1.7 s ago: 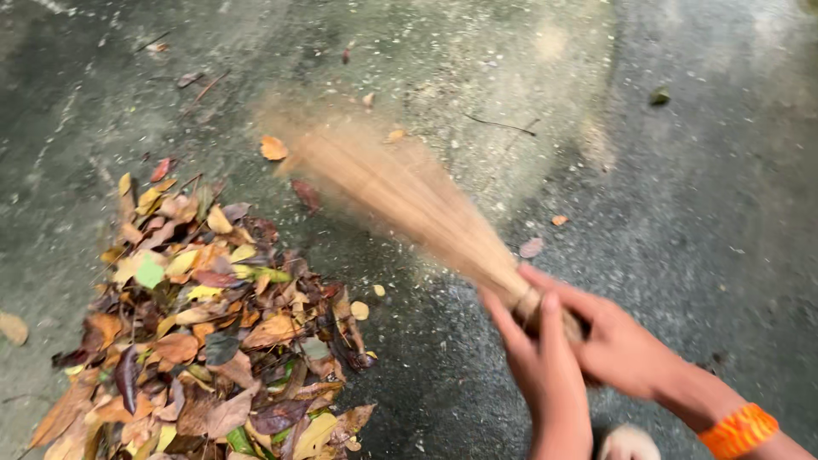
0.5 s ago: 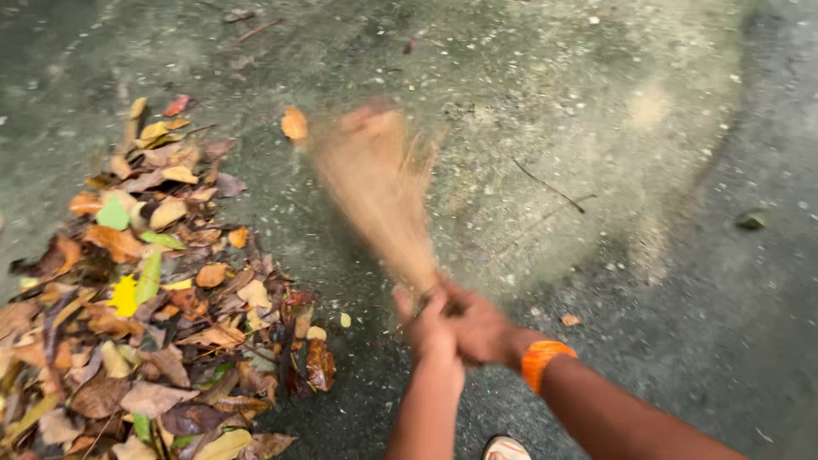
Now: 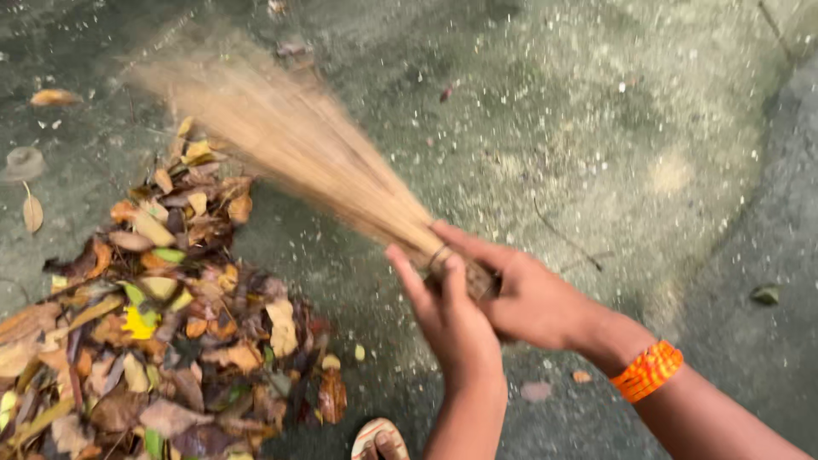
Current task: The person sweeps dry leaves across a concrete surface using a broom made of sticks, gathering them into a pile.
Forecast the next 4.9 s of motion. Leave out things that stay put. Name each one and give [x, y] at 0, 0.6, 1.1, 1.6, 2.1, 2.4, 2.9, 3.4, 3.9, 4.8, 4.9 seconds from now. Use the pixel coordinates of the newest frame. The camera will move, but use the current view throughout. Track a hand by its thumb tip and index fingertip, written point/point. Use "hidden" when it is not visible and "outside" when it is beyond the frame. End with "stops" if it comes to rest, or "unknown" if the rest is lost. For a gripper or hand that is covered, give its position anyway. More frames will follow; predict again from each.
stick broom: [326, 166] [212, 289] [176, 47] [180, 197] [211, 105] [120, 241] [219, 22] [274, 122] outside outside outside
pile of dry leaves: [153, 332] [87, 321] [19, 277] [78, 296] [75, 305] [69, 337] [116, 377] stops
left hand: [446, 257]/[389, 248] [315, 310]/[288, 333] [273, 87]/[273, 96] [261, 179]/[252, 206] [253, 120]/[255, 156] [230, 208]/[224, 241] [275, 60]/[282, 67] [322, 161]/[314, 176] outside [230, 16]/[230, 33] outside
right hand: [460, 297]/[431, 224] [308, 335]/[295, 297] [302, 118]/[292, 76] [279, 198]/[261, 188] [271, 159]/[275, 143] [243, 214]/[216, 206] [293, 96]/[284, 62] [324, 164]/[329, 143] [314, 16]/outside outside outside

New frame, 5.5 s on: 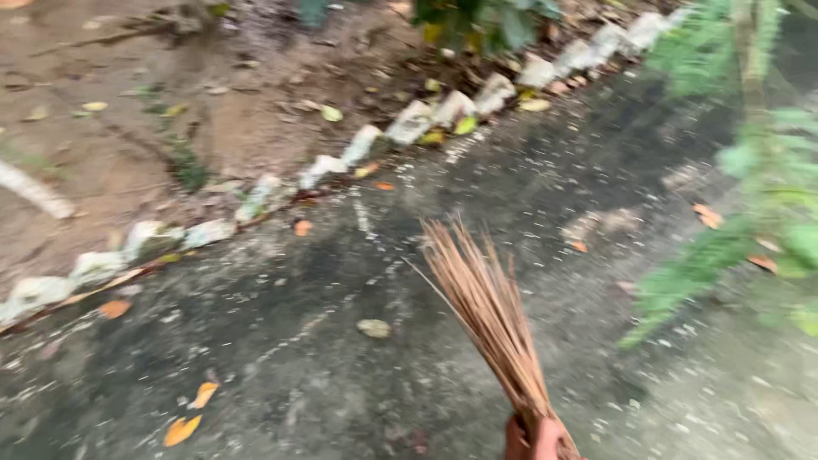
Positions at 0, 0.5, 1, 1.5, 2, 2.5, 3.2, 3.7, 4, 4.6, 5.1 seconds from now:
stick broom: [498, 332] [670, 281] [731, 231] [768, 186] [776, 223] [670, 141] [595, 153] outside [692, 154] [806, 145] [553, 112]
left hand: [542, 384]/[545, 371] [671, 332]/[678, 342] [762, 262]/[750, 281] [786, 228]/[778, 239] [745, 245]/[744, 253] [705, 190]/[658, 187] [642, 189]/[620, 185] [807, 238]/[800, 239] [758, 193]/[726, 193] [778, 172]/[773, 176] [596, 138]/[581, 143]

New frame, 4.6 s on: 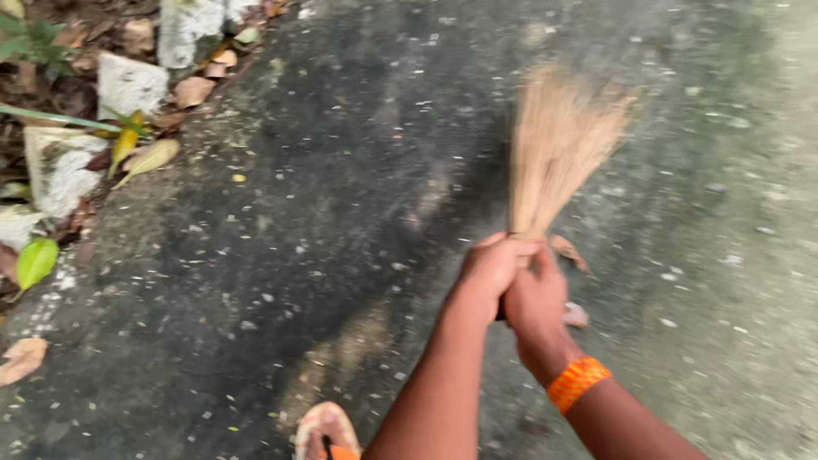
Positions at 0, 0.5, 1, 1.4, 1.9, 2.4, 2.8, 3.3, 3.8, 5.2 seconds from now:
stick broom: [550, 172] [24, 341] [105, 249] outside [87, 424] outside outside outside outside outside
left hand: [524, 249]/[523, 240] [176, 336]/[171, 333] [153, 300]/[179, 287] outside outside/[128, 444] outside outside outside outside outside
right hand: [503, 268]/[509, 242] [188, 361]/[164, 335] [155, 321]/[166, 300] outside outside/[141, 437] outside outside outside outside outside

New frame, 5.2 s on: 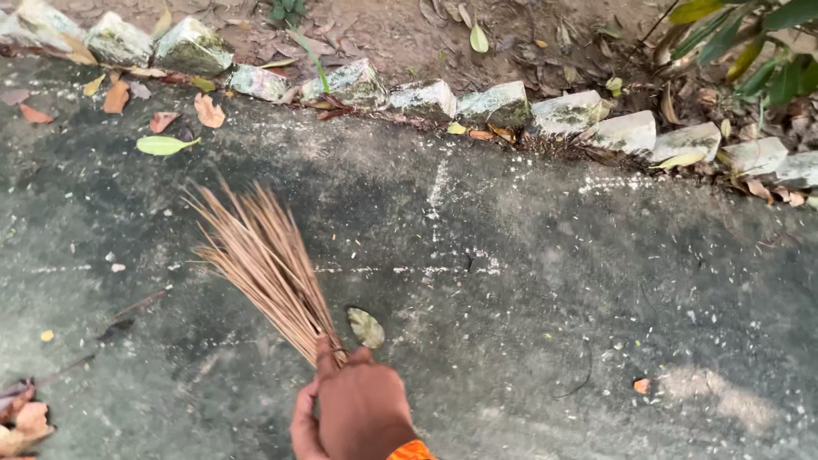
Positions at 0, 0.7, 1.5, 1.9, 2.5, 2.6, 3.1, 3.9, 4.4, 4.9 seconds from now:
stick broom: [279, 281] [255, 259] [369, 244] [227, 322] [360, 301] [290, 330] [342, 216] [179, 252] [275, 157] [127, 150]
left hand: [316, 386]/[335, 363] [339, 349]/[277, 325] [307, 347]/[278, 319] [306, 376]/[319, 377] [371, 372]/[389, 378] [326, 397]/[347, 397] [385, 288]/[384, 280] [251, 281]/[276, 272] [284, 195]/[305, 206] [212, 200]/[232, 194]
right hand: [337, 409]/[336, 334] [321, 401]/[342, 320] [366, 387]/[397, 333] [302, 417]/[301, 372] [370, 392]/[372, 387] [339, 419]/[339, 397] [384, 321]/[380, 287] [261, 280]/[257, 270] [276, 212]/[289, 206] [223, 212]/[216, 198]

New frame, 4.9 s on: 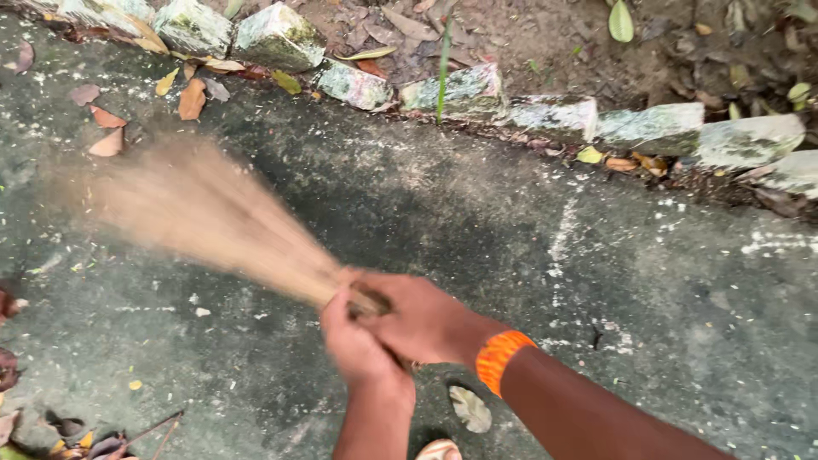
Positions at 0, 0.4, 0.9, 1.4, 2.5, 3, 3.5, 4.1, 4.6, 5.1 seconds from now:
stick broom: [243, 236] [433, 240] [529, 195] [488, 303] outside [52, 326] outside outside outside outside
pile of dry leaves: [38, 441] [38, 441] [38, 441] [38, 441] [38, 441] [38, 441] [38, 441] outside outside outside
left hand: [339, 298]/[354, 277] [454, 311]/[467, 314] [569, 323]/[549, 296] [576, 369]/[556, 347] [158, 396]/[154, 375] [157, 331]/[174, 327] [53, 175]/[65, 184] [15, 350]/[39, 364] outside outside
right hand: [361, 334]/[342, 294] [453, 329]/[462, 308] [556, 361]/[554, 311] [602, 393]/[578, 349] [178, 426]/[156, 384] [153, 363]/[154, 349] [70, 190]/[55, 168] [19, 344]/outside outside outside

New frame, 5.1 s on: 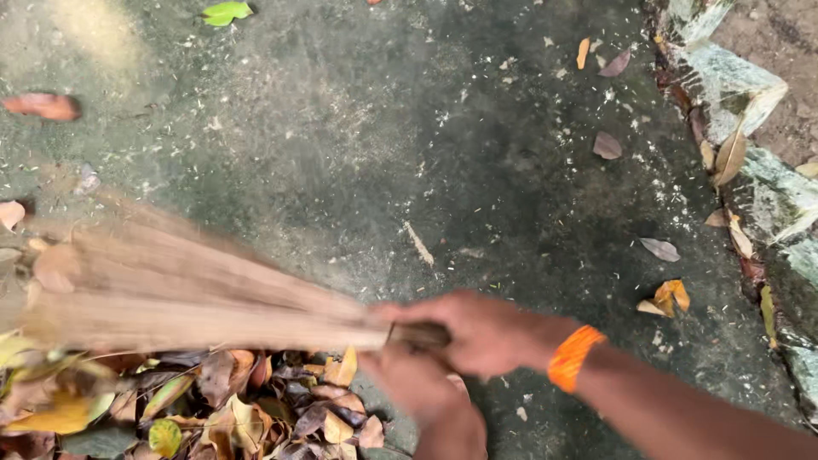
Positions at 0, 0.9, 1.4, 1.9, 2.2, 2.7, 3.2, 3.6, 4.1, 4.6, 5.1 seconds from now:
stick broom: [236, 304] [145, 315] [252, 263] [387, 78] [455, 159] [229, 48] [100, 82] outside [24, 293] outside hidden
pile of dry leaves: [179, 396] outside [165, 413] [165, 413] [165, 413] [165, 413] [165, 413] [108, 449] [135, 454] outside outside
left hand: [390, 335]/[373, 323] [276, 304]/[284, 282] [333, 319]/[363, 298] [485, 176]/[471, 159] [505, 225]/[499, 218] [408, 136]/[386, 124] [166, 142]/[186, 131] [132, 179]/[148, 195] [154, 262]/[177, 247] outside unknown
right hand: [411, 365]/[366, 318] [339, 306]/[290, 274] [340, 339]/[326, 292] [515, 193]/[489, 141] [514, 240]/[499, 207] [432, 150]/[402, 101] [174, 153]/[171, 129] [154, 161]/[99, 179] [127, 262]/[91, 250] outside unknown

